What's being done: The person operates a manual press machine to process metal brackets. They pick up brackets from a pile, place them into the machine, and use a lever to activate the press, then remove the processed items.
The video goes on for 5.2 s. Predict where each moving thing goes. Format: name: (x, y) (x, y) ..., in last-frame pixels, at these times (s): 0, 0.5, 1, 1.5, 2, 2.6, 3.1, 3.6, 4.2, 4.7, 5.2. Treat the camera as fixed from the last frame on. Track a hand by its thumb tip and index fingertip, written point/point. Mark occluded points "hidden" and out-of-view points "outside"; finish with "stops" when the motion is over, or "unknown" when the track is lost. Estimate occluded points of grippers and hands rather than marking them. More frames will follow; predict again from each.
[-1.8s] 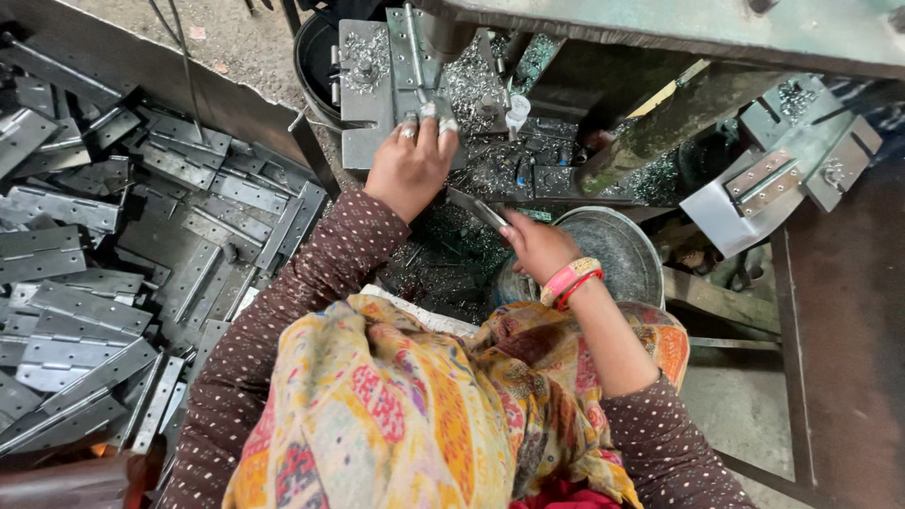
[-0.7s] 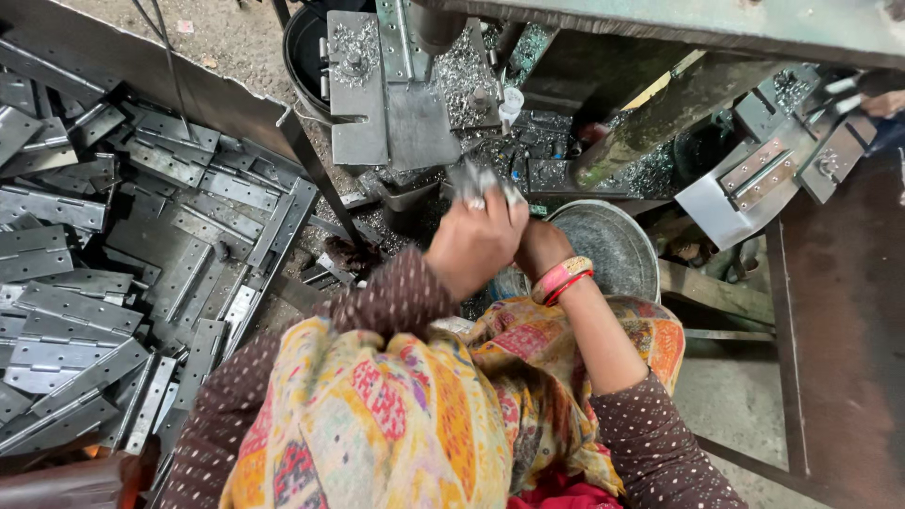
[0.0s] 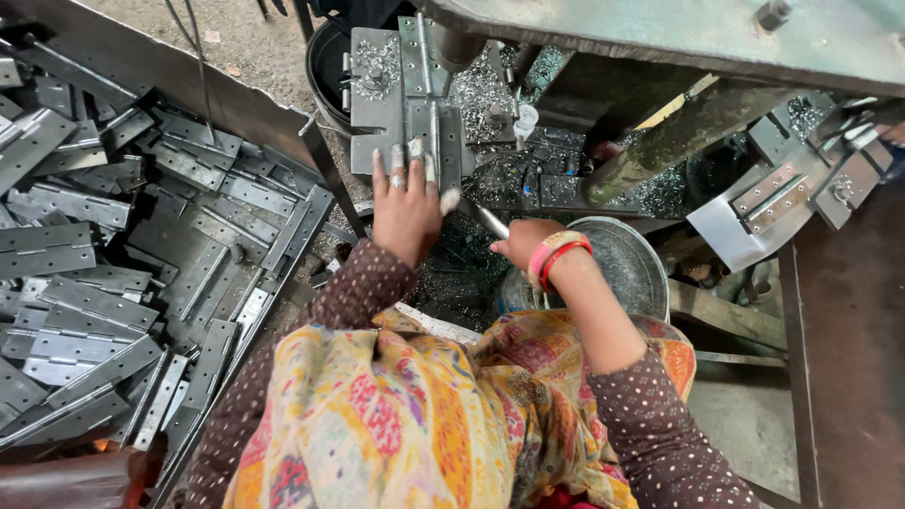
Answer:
metal press lever: (484, 216) (477, 246) (477, 223) (471, 245) (473, 244) (471, 251) (480, 236) (479, 236) (474, 224) (475, 225) (476, 233)
steel hinge bracket: (433, 137) (427, 124) (416, 114) (413, 106) (417, 98) (418, 85) (413, 70) (414, 69) (451, 152) (391, 129) (423, 126)
left hand: (438, 190)/(424, 181) (431, 171)/(417, 164) (437, 153)/(408, 149) (414, 147)/(397, 126) (427, 159)/(407, 154) (424, 144)/(408, 153) (412, 130)/(398, 143) (412, 137)/(402, 140) (452, 175)/(435, 165) (403, 166)/(366, 157) (435, 179)/(417, 168)
right hand: (494, 250)/(518, 251) (483, 276)/(502, 276) (489, 259)/(511, 256) (483, 275)/(502, 270) (480, 277)/(498, 274) (481, 276)/(500, 273) (488, 268)/(510, 262) (492, 265)/(511, 260) (498, 234)/(518, 217) (488, 237)/(506, 228) (485, 264)/(506, 261)

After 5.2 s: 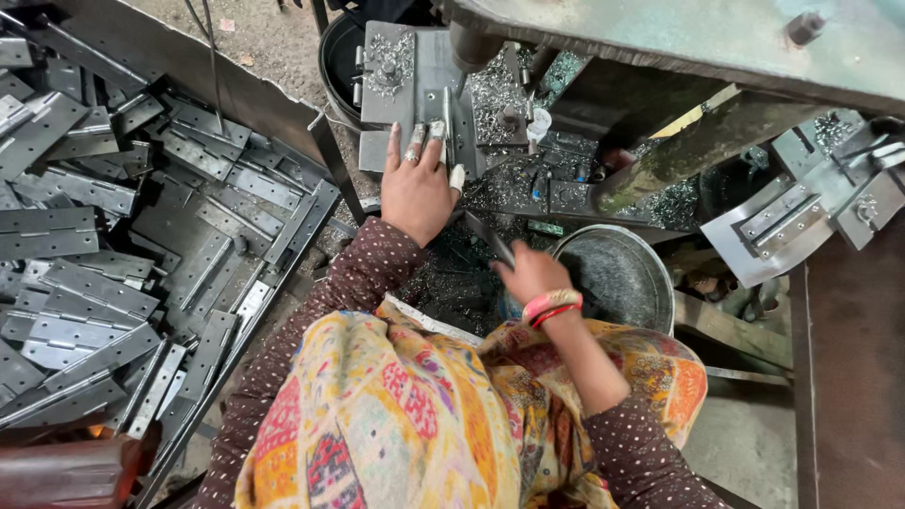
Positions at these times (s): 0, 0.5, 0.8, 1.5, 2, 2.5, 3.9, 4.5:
metal press lever: (489, 236) (489, 242) (479, 251) (477, 259) (488, 244) (499, 252) (494, 241) (493, 241)
steel hinge bracket: (445, 127) (439, 116) (435, 101) (435, 88) (433, 66) (437, 60) stops
left hand: (453, 180)/(436, 168) (443, 161)/(428, 164) (443, 147)/(430, 148) (441, 156)/(432, 158) (435, 129)/(423, 143) (401, 184)/(396, 163) (194, 261)/(200, 239) (475, 194)/(455, 157)
right hand: (496, 268)/(517, 266) (498, 272)/(519, 267) (489, 276)/(506, 279) (487, 285)/(506, 284) (494, 274)/(517, 271) (502, 274)/(516, 268) (500, 271)/(531, 264) (503, 271)/(528, 264)

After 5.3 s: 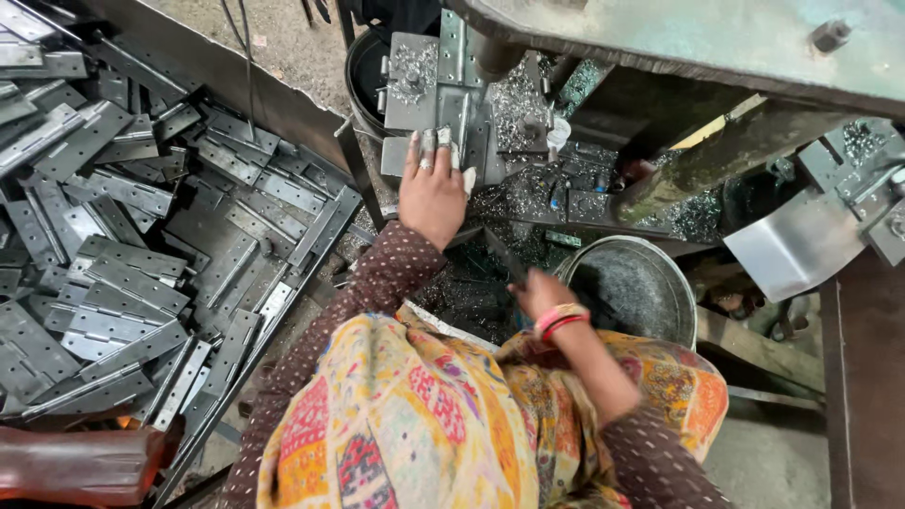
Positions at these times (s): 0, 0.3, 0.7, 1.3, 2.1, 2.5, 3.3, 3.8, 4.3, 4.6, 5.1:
metal press lever: (502, 254) (504, 250) (502, 248) (499, 254) (507, 240) (493, 252) (513, 233) (517, 235) (515, 240) (504, 254) (500, 255)
steel hinge bracket: (462, 126) (463, 106) (463, 109) (458, 113) (457, 80) (449, 57) (493, 158) (440, 145) (471, 129) (463, 126) (461, 127)
left hand: (462, 174)/(448, 173) (463, 150)/(451, 144) (467, 166)/(451, 167) (464, 167)/(448, 166) (455, 150)/(447, 141) (449, 126)/(437, 125) (479, 175)/(470, 164) (442, 183)/(426, 169) (485, 166)/(462, 135) (479, 162)/(453, 142) (474, 167)/(445, 150)
right hand: (513, 284)/(531, 280) (511, 278)/(536, 278) (512, 278)/(531, 275) (506, 280)/(527, 277) (511, 273)/(531, 267) (502, 284)/(518, 279) (519, 260)/(544, 258) (519, 264)/(545, 262) (517, 269)/(542, 267) (507, 288)/(529, 291) (508, 280)/(528, 279)

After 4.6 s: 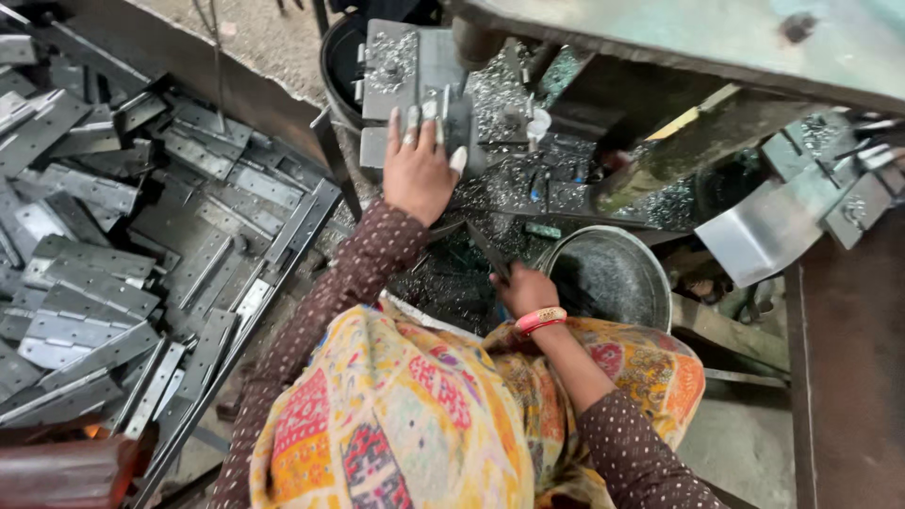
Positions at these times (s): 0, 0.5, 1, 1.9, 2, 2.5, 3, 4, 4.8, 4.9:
metal press lever: (488, 250) (484, 251) (498, 234) (487, 244) (488, 248) (493, 252) (496, 235) (482, 246) (495, 236) (492, 228)
steel hinge bracket: (444, 122) (442, 123) (447, 103) (443, 97) (445, 104) (454, 107) (449, 106) (432, 71) (440, 64) (441, 60)
left hand: (461, 158)/(435, 138) (457, 164)/(427, 147) (451, 151)/(436, 157) (460, 143)/(437, 128) (456, 158)/(440, 157) (461, 158)/(448, 155) (460, 168)/(445, 168) (439, 142)/(427, 158) (453, 121)/(429, 132) (455, 117)/(433, 126)
right hand: (492, 284)/(514, 287) (492, 276)/(513, 275) (502, 268)/(524, 263) (491, 279)/(513, 280) (493, 275)/(514, 276) (492, 277)/(513, 280) (501, 265)/(523, 261) (487, 278)/(505, 274) (498, 265)/(520, 258) (500, 264)/(523, 258)

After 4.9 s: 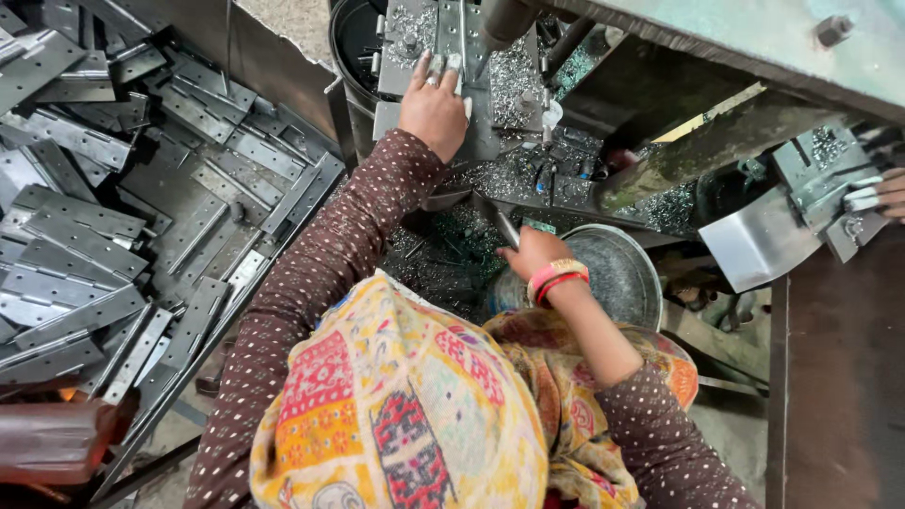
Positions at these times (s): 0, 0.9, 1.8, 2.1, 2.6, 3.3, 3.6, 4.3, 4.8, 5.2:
metal press lever: (496, 219) (493, 207) (489, 210) (494, 212) (499, 221) (500, 226) (494, 238) (488, 237) (487, 247) (501, 224)
steel hinge bracket: hidden hidden (104, 223) (127, 245) (374, 118) (464, 106) (467, 96) (457, 79) (461, 71) (465, 53)
left hand: (471, 102)/(447, 110) (125, 198)/(97, 200) (135, 237)/(97, 231) (109, 257)/(71, 244) (342, 123)/(353, 78) (474, 161)/(453, 141) (463, 160)/(446, 141) (457, 145)/(437, 143) (464, 133)/(447, 133) (455, 120)/(445, 120)
right hand: (501, 256)/(525, 251) (503, 246)/(534, 245) (498, 248)/(528, 251) (503, 251)/(535, 249) (506, 256)/(535, 254) (502, 259)/(527, 255) (498, 268)/(518, 271) (489, 272)/(508, 272) (489, 274)/(512, 273) (500, 263)/(521, 257)

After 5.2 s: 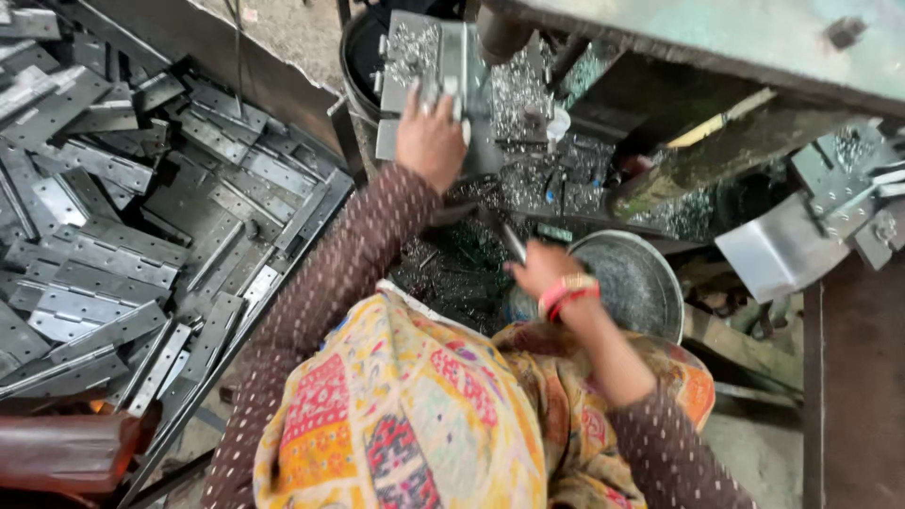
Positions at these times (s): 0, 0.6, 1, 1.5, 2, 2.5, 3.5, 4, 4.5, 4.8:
steel hinge bracket: (464, 68) (463, 79) (483, 178) (439, 122) (466, 126) (444, 81) (457, 105) (460, 99) (464, 80) (461, 78)
left hand: (457, 134)/(447, 134) (466, 142)/(450, 142) (473, 202)/(473, 189) (451, 160)/(432, 153) (472, 185)/(456, 170) (433, 134)/(423, 120) (470, 154)/(444, 147) (464, 148)/(441, 157) (475, 141)/(450, 152) (464, 138)/(453, 143)

